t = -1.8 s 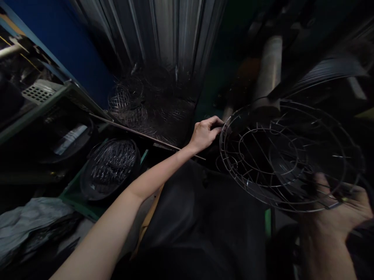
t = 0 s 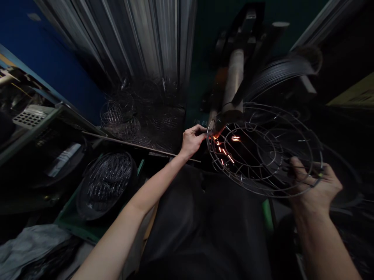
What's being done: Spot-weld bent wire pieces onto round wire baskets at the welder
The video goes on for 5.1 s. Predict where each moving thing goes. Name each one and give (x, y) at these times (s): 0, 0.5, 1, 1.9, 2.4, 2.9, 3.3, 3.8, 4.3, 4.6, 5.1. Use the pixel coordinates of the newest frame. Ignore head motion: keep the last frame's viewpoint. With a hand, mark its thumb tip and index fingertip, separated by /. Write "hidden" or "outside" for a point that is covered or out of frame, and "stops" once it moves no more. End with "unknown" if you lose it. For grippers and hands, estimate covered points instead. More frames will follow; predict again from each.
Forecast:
round wire basket with grate: (262, 150) (265, 149) (266, 148) (275, 170) (254, 146) (245, 191) (200, 179) (185, 165) (181, 147) (192, 137) (205, 124)
left hand: (211, 132)/(208, 134) (210, 137)/(201, 131) (214, 136)/(198, 123) (201, 130)/(197, 130) (201, 133)/(195, 136) (194, 155)/(192, 158) (160, 172)/(155, 174) (138, 161)/(129, 167) (150, 130)/(139, 143) (190, 99)/(174, 114) (196, 85)/(180, 97)
right hand: (289, 159)/(301, 167) (293, 158)/(306, 164) (302, 160)/(308, 165) (324, 213)/(349, 216) unknown

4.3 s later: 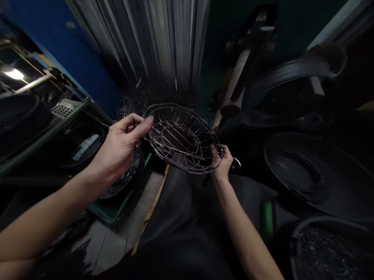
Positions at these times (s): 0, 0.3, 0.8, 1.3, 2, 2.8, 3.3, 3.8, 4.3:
round wire basket with grate: (182, 138) (192, 130) (204, 120) (204, 123) (197, 127) (195, 129) (197, 130) (149, 203) (176, 218)
left hand: (154, 119)/(145, 129) (185, 96)/(173, 108) (191, 85)/(179, 94) (181, 104)/(168, 109) (162, 121)/(153, 126) (160, 124)/(152, 130) (173, 122)/(164, 131) (134, 180)/(132, 163) (167, 216)/(178, 215)
right hand: (213, 145)/(215, 149) (219, 141)/(221, 146) (230, 133)/(231, 137) (232, 132)/(232, 135) (229, 132)/(231, 131) (228, 133)/(228, 132) (254, 153)/(251, 143) (144, 170)/(168, 181) (176, 197)/(190, 206)

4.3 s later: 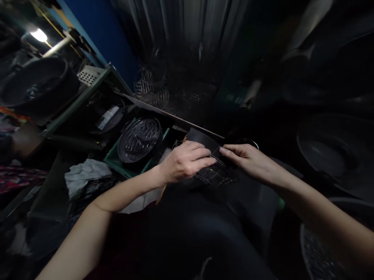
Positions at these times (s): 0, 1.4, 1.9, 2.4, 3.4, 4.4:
round wire basket with grate: (213, 167) (206, 138) hidden hidden hidden hidden
round wire basket frame: hidden hidden hidden (226, 152) (227, 135) (228, 146)
large wire ring: hidden hidden hidden hidden (259, 143) (228, 146)
left hand: (208, 164)/(216, 164) (210, 110)/(210, 112) (227, 92)/(231, 70) (208, 138)/(208, 133) (209, 118)/(217, 119) (199, 138)/(202, 134)

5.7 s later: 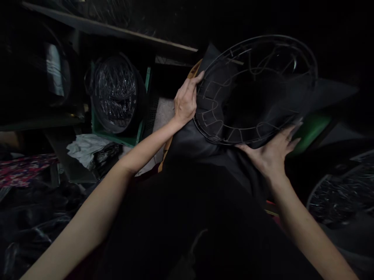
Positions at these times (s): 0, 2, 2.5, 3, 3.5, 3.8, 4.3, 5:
round wire basket frame: (252, 95) (246, 104) (246, 104) (250, 103) (244, 108) (245, 106) (244, 105) (256, 100)
large wire ring: (255, 90) (246, 104) (246, 104) (250, 103) (245, 107) (246, 104) (245, 104) hidden
round wire grate: hidden hidden (300, 114) (263, 93) (253, 102) (255, 100) (254, 98) (281, 80)
left hand: (196, 88)/(204, 72) (79, 102)/(80, 99) (222, 138)/(239, 140) (223, 60)/(236, 36) (224, 70)/(232, 52) (223, 65)/(233, 50) (220, 66)/(227, 49) (207, 106)/(212, 91)
right hand: (236, 142)/(293, 120) outside outside (359, 79)/(364, 56) (315, 105)/(316, 87) (301, 115)/(309, 100) (302, 113)/(315, 99) (292, 132)/(305, 115)

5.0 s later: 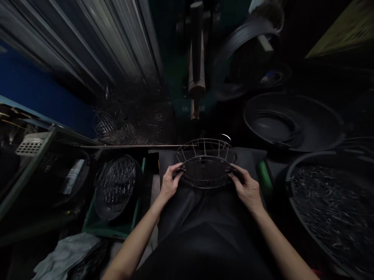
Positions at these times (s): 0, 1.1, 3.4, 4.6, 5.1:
round wire basket frame: (206, 163) (199, 162) (207, 148) (196, 133) (198, 127)
round wire grate: (206, 154) (201, 158) (206, 142) (194, 129) (196, 124)
left hand: (180, 172)/(180, 164) (193, 168)/(188, 144) (194, 150)/(194, 136) (190, 140)/(191, 125) (192, 136)/(193, 123)
right hand: (229, 175)/(229, 165) (220, 167)/(211, 163) unknown

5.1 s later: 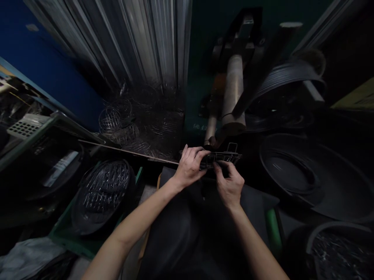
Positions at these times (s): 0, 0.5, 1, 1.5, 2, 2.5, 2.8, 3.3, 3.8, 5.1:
round wire basket frame: (213, 159) (212, 154) (212, 154) (215, 155) (216, 196) (212, 196) (214, 188) (208, 176) (207, 171) (212, 154)
round wire grate: (213, 156) (212, 151) (212, 151) (216, 152) (217, 190) (213, 190) (214, 183) (208, 172) (208, 167) (212, 150)
small bent wire piece: hidden hidden hidden hidden hidden hidden (255, 239) (221, 179) (215, 170) (215, 155)
left hand: (204, 167)/(209, 153) (205, 163)/(208, 148) (206, 160)/(207, 148) (204, 163)/(204, 150) (211, 208)/(213, 173) (192, 196)/(196, 173) (195, 188)/(207, 172) (198, 178)/(209, 166) (196, 172)/(207, 162) (201, 158)/(209, 147)
right hand: (216, 165)/(215, 164) (215, 160)/(215, 160) (216, 160)/(214, 160) (268, 195)/(271, 185) outside unknown

